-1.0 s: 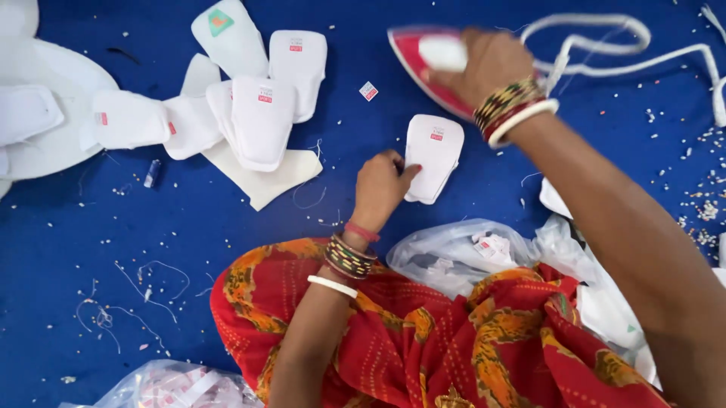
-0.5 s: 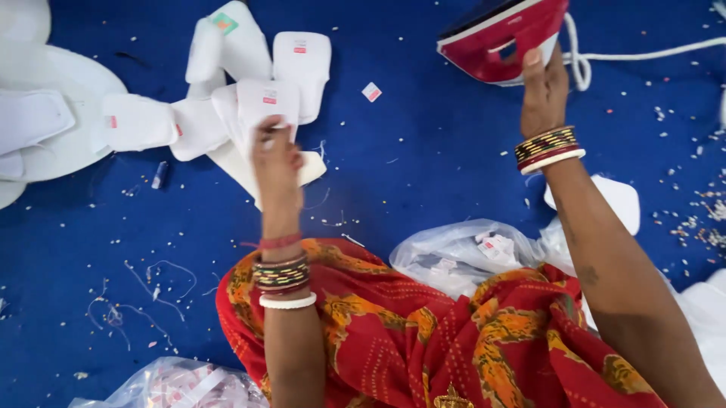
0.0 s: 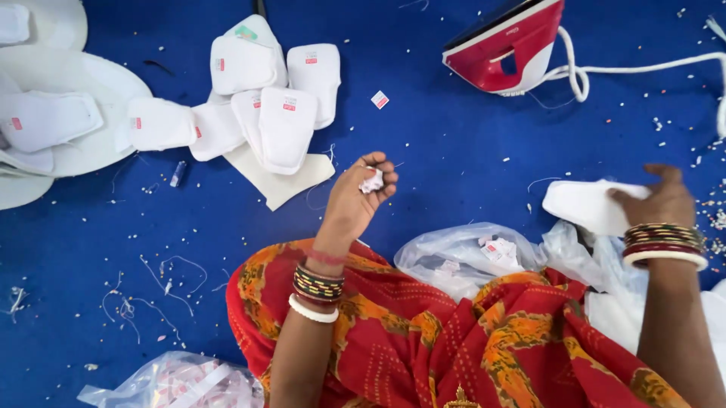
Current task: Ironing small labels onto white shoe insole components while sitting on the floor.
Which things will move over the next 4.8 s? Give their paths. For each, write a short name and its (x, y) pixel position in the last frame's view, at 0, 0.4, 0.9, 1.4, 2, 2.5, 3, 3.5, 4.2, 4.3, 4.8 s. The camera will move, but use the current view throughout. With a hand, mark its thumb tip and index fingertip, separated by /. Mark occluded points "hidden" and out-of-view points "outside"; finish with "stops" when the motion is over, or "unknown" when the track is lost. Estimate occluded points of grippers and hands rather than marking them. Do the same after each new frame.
red and white electric iron: (507, 51) (507, 51) (507, 51) (507, 51) (507, 51) (507, 51) (490, 139) (482, 135) (473, 148) (467, 132) (528, 47)
white fabric shoe piece: (592, 206) (433, 181) (426, 181) (434, 162) (436, 167) (440, 167) (436, 170) (437, 168) (436, 173) (438, 168) (245, 61)
small red and white label: (380, 100) (380, 100) (418, 133) (455, 165) (445, 146) (444, 149) (440, 151) hidden hidden hidden (231, 35)
bunch of small paper labels: (371, 180) (346, 175) hidden hidden hidden hidden hidden hidden hidden hidden hidden
left hand: (372, 173)/(381, 160) (343, 162)/(362, 146) (419, 196)/(406, 160) (440, 206)/(424, 161) (435, 210)/(436, 152) (434, 212)/(438, 151) (433, 216)/(436, 152) (435, 211)/(424, 158) (440, 206)/(409, 167) (441, 206)/(411, 171) (294, 128)/(294, 126)
right hand: (604, 196)/(641, 172) (438, 148)/(431, 140) (373, 110)/(371, 103) (452, 165)/(451, 158) (445, 146)/(451, 139) (495, 105)/(537, 80) (452, 140)/(495, 116) (446, 146)/(482, 123) (440, 147)/(474, 129) (439, 128)/(474, 111) (582, 57)/(569, 44)

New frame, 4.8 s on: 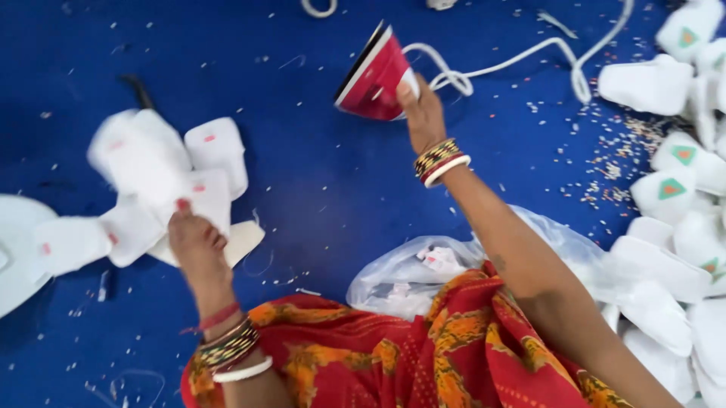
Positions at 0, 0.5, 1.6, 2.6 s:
white fabric shoe piece: (138, 161) (101, 188) stops
small red and white label: (116, 144) (85, 176) stops
white fabric shoe piece: (644, 85) (662, 80) (558, 123) (470, 162)
white fabric shoe piece: hidden hidden (606, 109) (341, 190)
left hand: (197, 209)/(199, 206) (307, 217)/(304, 219) (303, 219)/(299, 223) (330, 229)/(341, 217)
right hand: (404, 84)/(402, 72) (657, 74)/(708, 56) (594, 153)/(603, 145) (366, 219)/(367, 211)

